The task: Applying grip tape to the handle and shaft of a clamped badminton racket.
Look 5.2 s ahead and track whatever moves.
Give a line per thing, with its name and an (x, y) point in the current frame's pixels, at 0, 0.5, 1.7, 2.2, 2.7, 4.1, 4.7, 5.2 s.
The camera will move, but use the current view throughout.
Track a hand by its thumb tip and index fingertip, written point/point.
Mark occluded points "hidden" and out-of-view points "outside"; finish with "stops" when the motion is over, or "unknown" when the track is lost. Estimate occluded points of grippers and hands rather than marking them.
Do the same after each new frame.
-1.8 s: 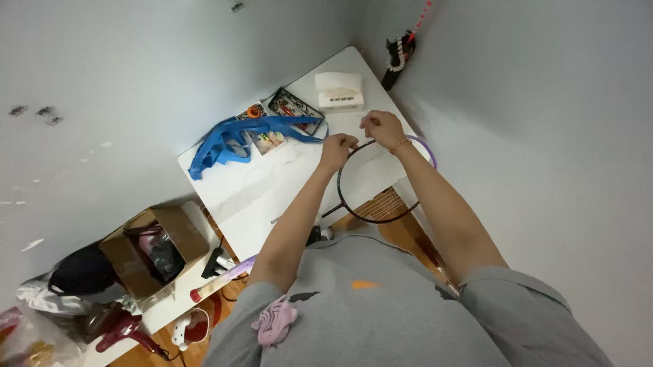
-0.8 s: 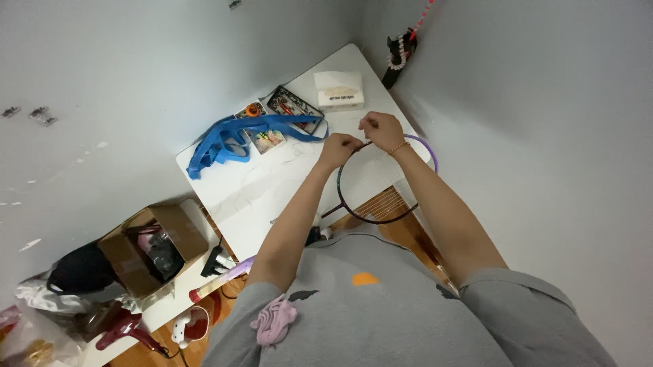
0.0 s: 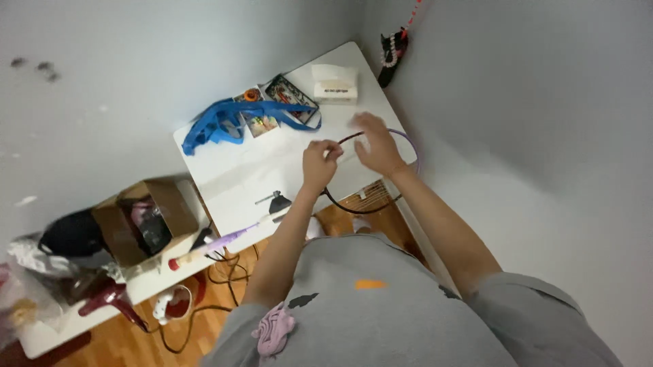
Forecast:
thin white racket string: (342, 151) (333, 189) (341, 198) (341, 201) (320, 219) (355, 215) (338, 224) (340, 214)
left hand: (339, 150)/(338, 149) (331, 192)/(335, 191) (336, 210)/(336, 201) (342, 213)/(345, 205) (283, 224)/(286, 226) (350, 214)/(359, 216) (329, 229)/(329, 228) (339, 216)/(341, 214)
right hand: (359, 138)/(358, 118) (336, 189)/(335, 186) (340, 193)/(343, 190) (340, 199)/(345, 196) (336, 224)/(337, 222) (403, 252)/(414, 259) (390, 235)/(397, 242) (347, 211)/(342, 211)

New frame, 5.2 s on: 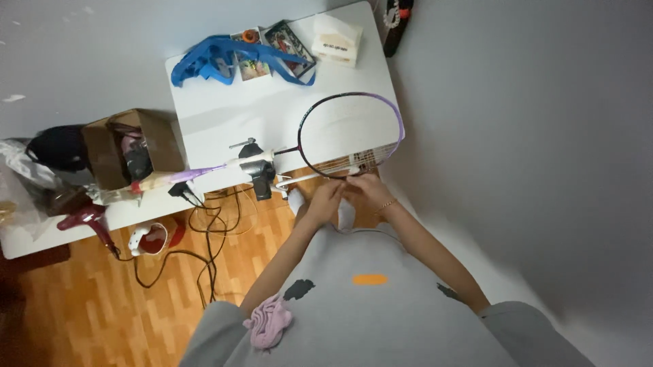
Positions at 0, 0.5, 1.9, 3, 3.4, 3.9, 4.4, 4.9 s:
left hand: (343, 185)/(345, 184) (342, 216)/(343, 219) (337, 185)/(333, 181) (341, 179)/(335, 181) (342, 174)/(337, 174) (342, 173)/(339, 165) (342, 170)/(338, 167) (329, 147)/(327, 149)
right hand: (350, 181)/(345, 181) (342, 192)/(340, 192) (356, 170)/(353, 180) (350, 178)/(354, 183) stops

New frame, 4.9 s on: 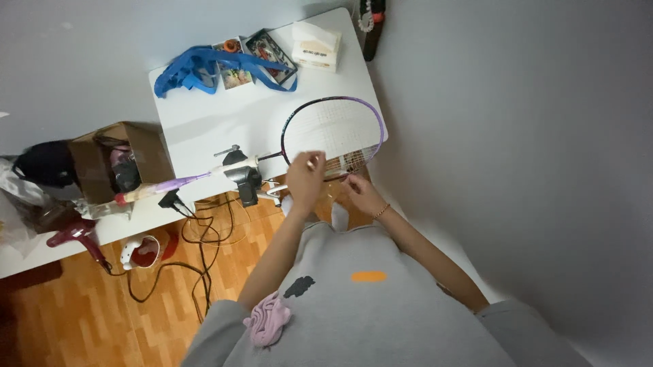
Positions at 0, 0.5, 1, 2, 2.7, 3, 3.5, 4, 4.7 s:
thin white racket string: (333, 179) (332, 180) (334, 180) (337, 181) (337, 182) (336, 182) (337, 181) (338, 181) (248, 102)
left hand: (323, 154)/(321, 156) (310, 114)/(308, 116) (310, 110)/(309, 111) (313, 113)/(310, 114) (313, 110)/(298, 98) (314, 106)/(309, 104) (309, 108)/(302, 101) (309, 108)/(308, 104) (212, 96)/(202, 90)
right hand: (342, 186)/(345, 190) (342, 187)/(345, 191) (340, 186)/(343, 191) (340, 187)/(343, 193) (340, 188)/(342, 195) (340, 188)/(343, 194) (342, 188)/(346, 191) (340, 189)/(344, 194) (361, 170)/(364, 187)

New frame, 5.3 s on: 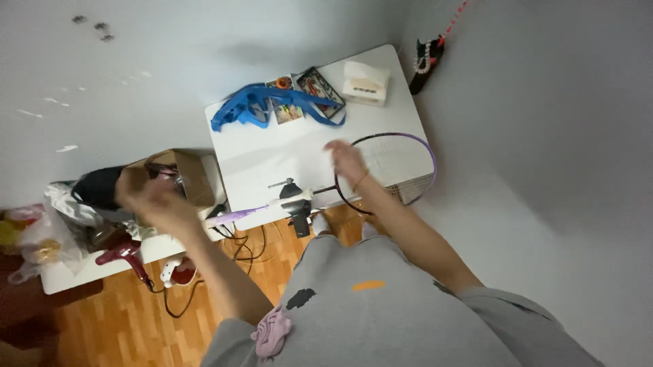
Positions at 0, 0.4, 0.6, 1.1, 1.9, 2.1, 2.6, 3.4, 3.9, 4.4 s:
thin white racket string: (265, 158) (326, 181) (293, 147) (343, 187) (385, 130) (387, 142) (388, 134) (388, 133) (388, 135) (391, 139)
left hand: (159, 189)/(156, 182) (313, 183)/(329, 177) (200, 154)/(205, 136) (345, 182)/(347, 187) (350, 144)/(358, 139) (380, 145)/(382, 147) (377, 142)/(383, 142) (382, 138)/(384, 141) (382, 141)/(384, 141) (390, 151)/(392, 148)
right hand: (330, 158)/(323, 153) (294, 218)/(290, 216) (344, 155)/(335, 148) (297, 234)/(295, 236) (403, 114)/(398, 120) (405, 110)/(398, 119) (403, 106)/(396, 118) (403, 106)/(396, 117) (400, 108)/(394, 119) (400, 109)/(394, 122)

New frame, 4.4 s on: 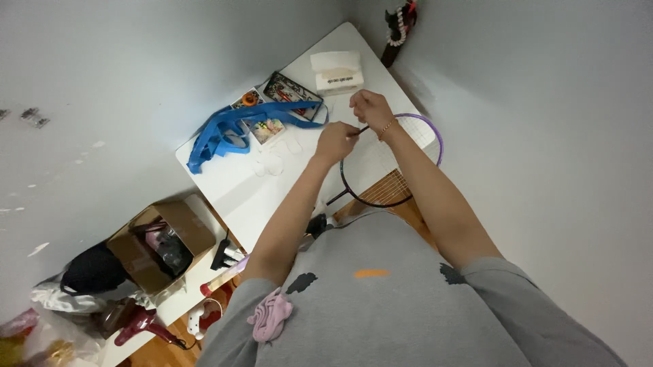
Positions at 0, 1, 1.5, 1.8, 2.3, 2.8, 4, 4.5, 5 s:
thin white racket string: (355, 126) (340, 211) (351, 203) stops
left hand: (358, 138)/(359, 134) (335, 214)/(337, 213) (349, 217)/(352, 210) (348, 212)/(347, 202) (347, 212)/(345, 201) (351, 215)/(354, 204) (354, 211)/(356, 204) (356, 214)/(357, 204) (354, 211)/(357, 210)
right hand: (354, 94)/(352, 109) (342, 211)/(344, 209) (349, 191)/(352, 190) (349, 197)/(353, 196) (347, 192)/(352, 190) (345, 193)/(350, 191) (348, 195)/(352, 194) (349, 195)/(353, 193) (349, 204)/(349, 200)

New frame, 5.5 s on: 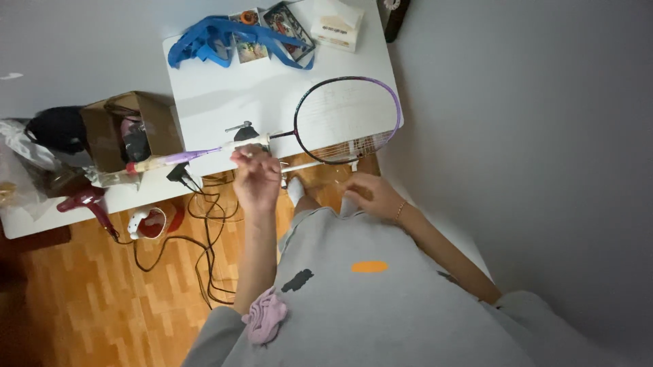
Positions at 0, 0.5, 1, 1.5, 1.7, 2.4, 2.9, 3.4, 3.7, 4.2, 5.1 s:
thin white racket string: (329, 178) (344, 182) (338, 184) (334, 183) (340, 182) (337, 179) (337, 175) (336, 170) stops
left hand: (244, 164)/(236, 163) (338, 174)/(337, 187) (307, 192)/(309, 192) (290, 204)/(290, 209) (280, 214)/(284, 213) (326, 184)/(329, 175) (328, 180)/(329, 175) (326, 172)/(324, 166) (327, 171)/(324, 166) (330, 170)/(328, 165) (330, 169)/(330, 163)
right hand: (349, 194)/(347, 192) (372, 202)/(372, 205) (368, 199)/(367, 198) (341, 187)/(341, 174) (346, 178)/(339, 187) (349, 170)/(350, 180) (350, 161)/(352, 175) stops

